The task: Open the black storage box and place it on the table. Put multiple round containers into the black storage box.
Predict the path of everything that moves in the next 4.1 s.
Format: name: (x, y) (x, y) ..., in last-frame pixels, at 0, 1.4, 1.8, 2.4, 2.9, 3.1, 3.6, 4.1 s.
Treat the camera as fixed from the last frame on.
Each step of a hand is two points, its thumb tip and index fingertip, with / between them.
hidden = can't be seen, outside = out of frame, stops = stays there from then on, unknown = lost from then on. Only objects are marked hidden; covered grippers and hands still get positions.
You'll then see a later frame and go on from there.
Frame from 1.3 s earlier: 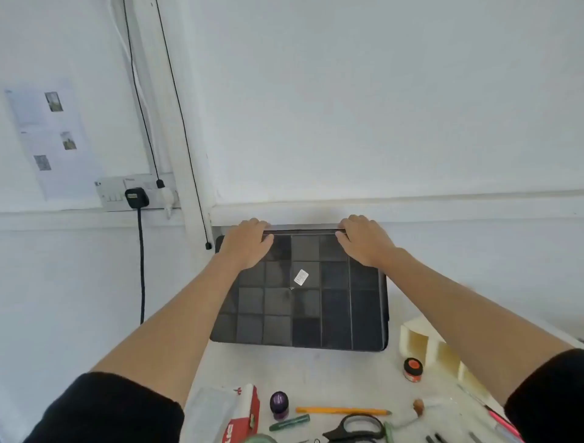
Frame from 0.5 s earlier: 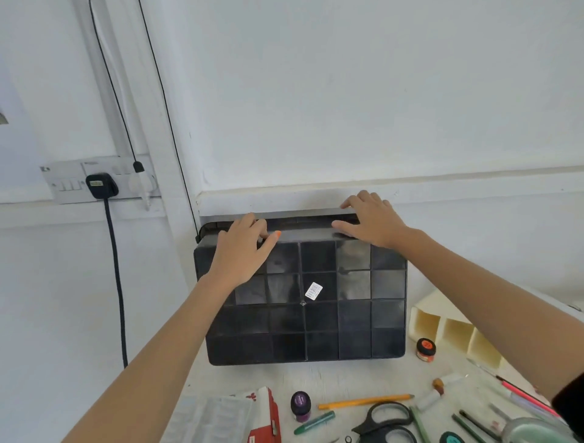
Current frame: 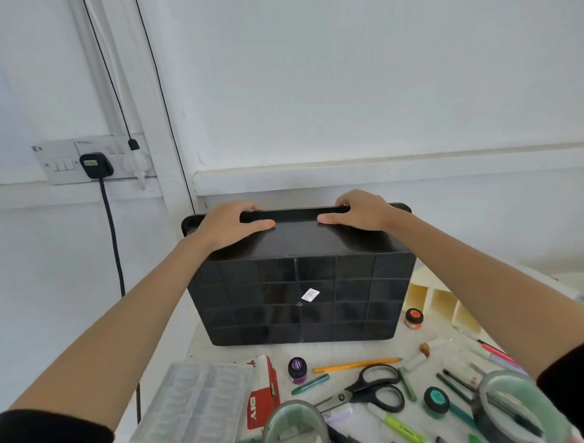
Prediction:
black two-compartment storage box: (299, 274) (299, 286) (297, 297) stops
black tape roll: (296, 427) (296, 427) (296, 427) (296, 427) outside outside (444, 429) (330, 349)
black tape roll: (520, 411) (520, 411) (520, 411) (520, 411) (520, 411) (520, 411) (510, 408) (423, 347)
left hand: (273, 221)/(267, 215) (275, 331)/(271, 331) (272, 330)/(274, 318) (280, 341)/(284, 315) outside/(288, 400) outside/(282, 405) outside/(404, 380) (369, 366)/(295, 313)
right hand: (317, 215)/(340, 221) (348, 344)/(343, 328) (336, 338)/(338, 328) (332, 337)/(329, 309) (369, 411)/(363, 373) (429, 437)/(417, 393) (490, 435)/(515, 370) (401, 372)/(429, 305)

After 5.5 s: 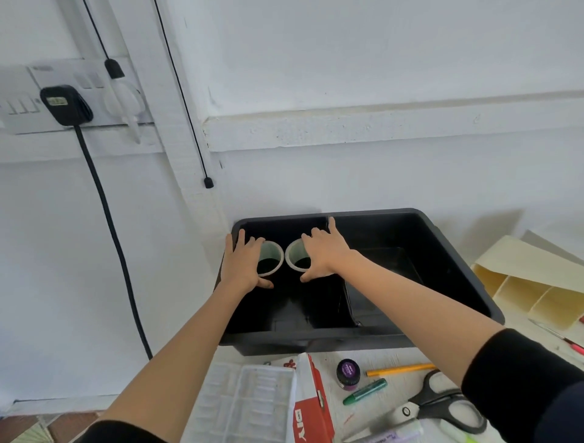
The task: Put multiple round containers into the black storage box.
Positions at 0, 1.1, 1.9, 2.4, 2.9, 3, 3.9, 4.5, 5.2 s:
black tape roll: (268, 259) (275, 249) hidden hidden hidden hidden (266, 249) stops
black tape roll: (300, 257) (297, 250) (308, 247) stops
black tape roll: hidden hidden hidden outside outside outside outside (331, 248) (264, 279)
black tape roll: outside outside outside outside outside outside outside (411, 248) (309, 277)
left hand: (275, 283)/(262, 234) (279, 259)/(272, 226) outside outside outside outside outside (367, 244)/(298, 212) (290, 301)/(261, 251)
right hand: (299, 277)/(304, 234) (292, 246)/(294, 229) outside outside outside outside outside (397, 275)/(428, 220) (305, 306)/(306, 248)

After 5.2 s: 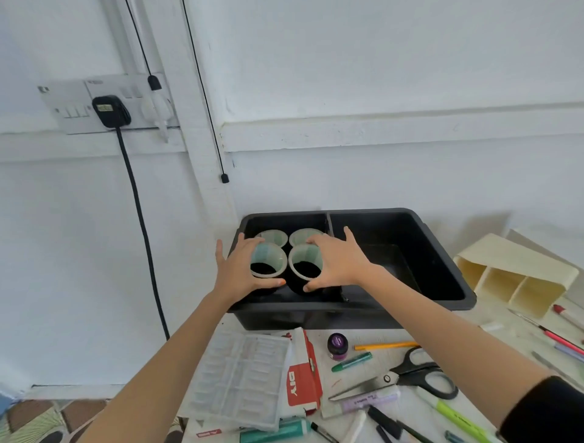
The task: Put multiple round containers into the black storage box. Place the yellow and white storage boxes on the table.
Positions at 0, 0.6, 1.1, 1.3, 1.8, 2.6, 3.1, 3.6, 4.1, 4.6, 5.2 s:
yellow desk organizer: (516, 274) (516, 274) (516, 274) (516, 274) (516, 274) (498, 267) (494, 261) (493, 238) (477, 250) (477, 248) (468, 254)
left hand: (288, 280)/(265, 238) (288, 282)/(268, 246) (285, 290)/(273, 241) (284, 292)/(274, 243) (282, 253)/(276, 244) (500, 260)/(511, 255) (511, 279)/(479, 269) (501, 246)/(493, 224) (478, 249)/(473, 234) (507, 284)/(478, 252) (486, 290)/(473, 259)
right hand: (301, 285)/(304, 237) (305, 291)/(312, 254) (306, 293)/(313, 258) (307, 293)/(309, 252) (301, 272)/(302, 245) (531, 271)/(520, 256) (557, 284)/(549, 269) (531, 241)/(514, 244) (511, 254)/(494, 251) (515, 271)/(507, 240) (508, 274)/(498, 249)

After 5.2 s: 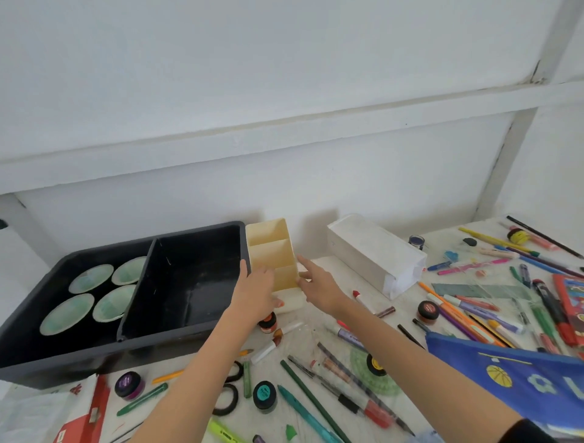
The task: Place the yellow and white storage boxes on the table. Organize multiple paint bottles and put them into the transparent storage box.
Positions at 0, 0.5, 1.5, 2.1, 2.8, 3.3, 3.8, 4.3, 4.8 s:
white desk organizer: (376, 255) (376, 255) (352, 233) (331, 236) (311, 238) (312, 239) (313, 239) (315, 244) (315, 244)
left hand: (283, 293)/(278, 264) (369, 253)/(366, 240) (342, 243)/(349, 232) (329, 237)/(315, 203) (292, 250)/(296, 227) (296, 254)/(297, 231) (298, 251)/(297, 208) (289, 275)/(289, 264) outside/(258, 429)
right hand: (298, 275)/(296, 251) (417, 244)/(411, 232) (390, 235)/(383, 229) (357, 241)/(354, 236) (331, 250)/(333, 240) (331, 249)/(332, 241) (333, 256)/(332, 242) (343, 276)/(340, 263) (312, 414)/(301, 411)

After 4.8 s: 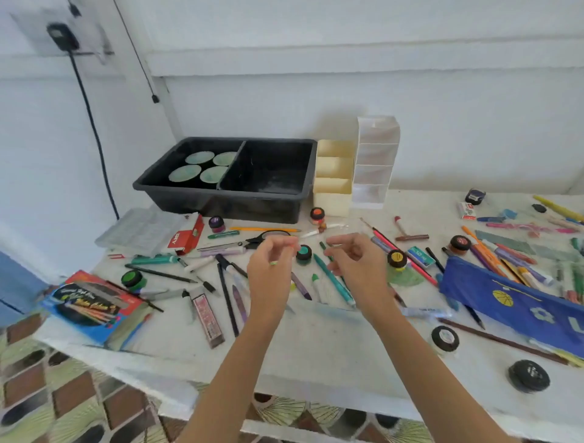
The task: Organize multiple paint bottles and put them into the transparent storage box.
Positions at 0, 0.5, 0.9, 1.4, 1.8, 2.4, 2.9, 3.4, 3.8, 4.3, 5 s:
transparent storage box: (351, 333) (351, 333) (351, 333) (354, 335) (348, 347) (342, 352) (354, 362) stops
white paint bottle: (444, 340) (444, 340) (444, 340) (444, 340) (444, 340) (444, 340) (444, 340) (446, 342) (459, 334) (385, 310) (379, 335)
black paint bottle: (528, 376) (528, 376) (528, 376) (528, 376) (528, 376) (528, 376) (528, 376) (526, 375) (520, 368) (435, 327) (406, 336)
left hand: (291, 247)/(298, 240) (224, 310)/(233, 299) (312, 359)/(281, 297) (305, 330)/(268, 284) (275, 311)/(280, 316) (317, 363)/(272, 308) (340, 347)/(314, 307) (477, 355)/(463, 307) (489, 344)/(470, 314) (404, 318)/(399, 293) (395, 348)/(392, 322)
right hand: (335, 250)/(328, 241) (346, 324)/(341, 310) (370, 368)/(412, 344) (396, 362)/(448, 336) (440, 351)/(440, 344) (386, 380)/(420, 337) (427, 367)/(447, 343) (508, 378)/(544, 363) (508, 369)/(535, 361) (422, 336)/(437, 313) (403, 336)/(403, 306)

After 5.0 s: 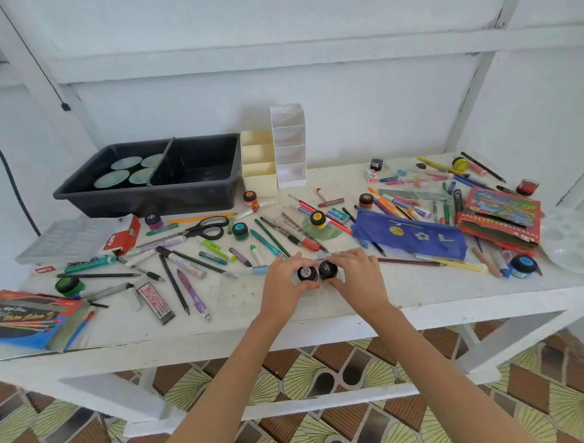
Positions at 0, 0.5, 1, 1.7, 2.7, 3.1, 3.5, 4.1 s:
teal paint bottle: (240, 231) (240, 231) (240, 231) (246, 219) (308, 286) (311, 286) (311, 287) hidden
yellow paint bottle: (318, 220) (318, 220) (318, 220) (323, 211) (334, 284) (334, 284) (331, 285) hidden
left hand: (320, 281)/(315, 262) (313, 275)/(322, 252) (272, 229)/(273, 218) (258, 218)/(243, 206) (321, 292)/(311, 272) (321, 287)/(313, 271) (318, 288)/(315, 272) (337, 259)/(342, 251)
right hand: (325, 272)/(323, 249) (327, 270)/(326, 252) (308, 233)/(305, 219) (315, 217)/(322, 206) (326, 296)/(328, 273) (327, 291)/(325, 279) (337, 289)/(323, 282) (359, 272)/(351, 263)

